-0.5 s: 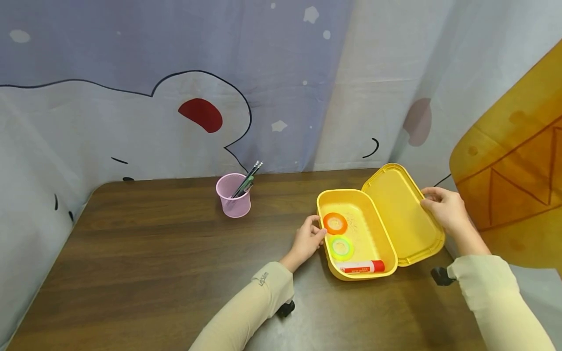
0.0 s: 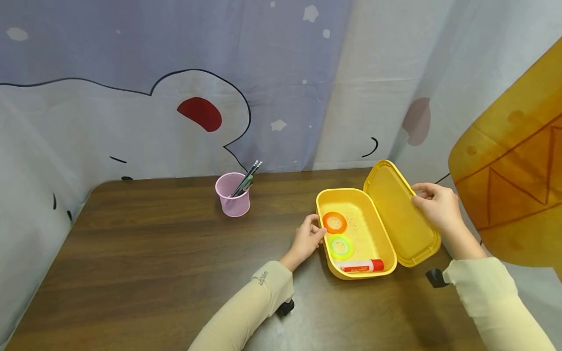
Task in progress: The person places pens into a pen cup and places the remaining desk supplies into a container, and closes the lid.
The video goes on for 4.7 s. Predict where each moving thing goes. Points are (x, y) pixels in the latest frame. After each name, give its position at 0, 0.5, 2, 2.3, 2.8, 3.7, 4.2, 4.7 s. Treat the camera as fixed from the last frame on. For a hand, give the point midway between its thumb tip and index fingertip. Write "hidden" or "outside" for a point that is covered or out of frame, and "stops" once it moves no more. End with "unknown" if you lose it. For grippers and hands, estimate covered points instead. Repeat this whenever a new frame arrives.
yellow hinged container lid: (402, 214) (398, 213) (367, 217) (365, 221) (364, 224) (360, 226) (358, 228) (356, 229)
left hand: (319, 222) (319, 222) (320, 222) (319, 222) (319, 217) (320, 200) (319, 203) (318, 205)
right hand: (408, 192) (398, 192) (351, 207) (343, 211) (333, 219) (325, 222) (325, 224) (351, 216)

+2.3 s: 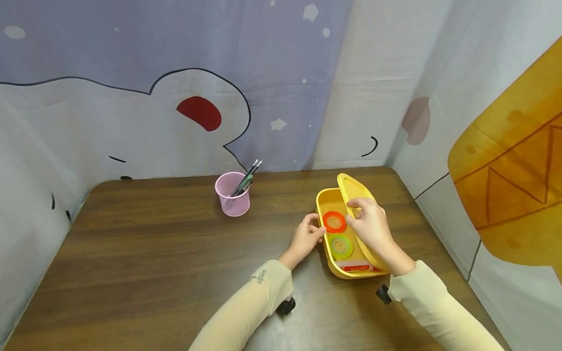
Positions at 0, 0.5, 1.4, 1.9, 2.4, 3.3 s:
yellow hinged container lid: (365, 220) (364, 224) (360, 226) (358, 227) (356, 229) hidden
left hand: (319, 221) (319, 217) (320, 200) (319, 202) (318, 204) unknown
right hand: (343, 211) (333, 218) (325, 222) (325, 223) (351, 216) unknown

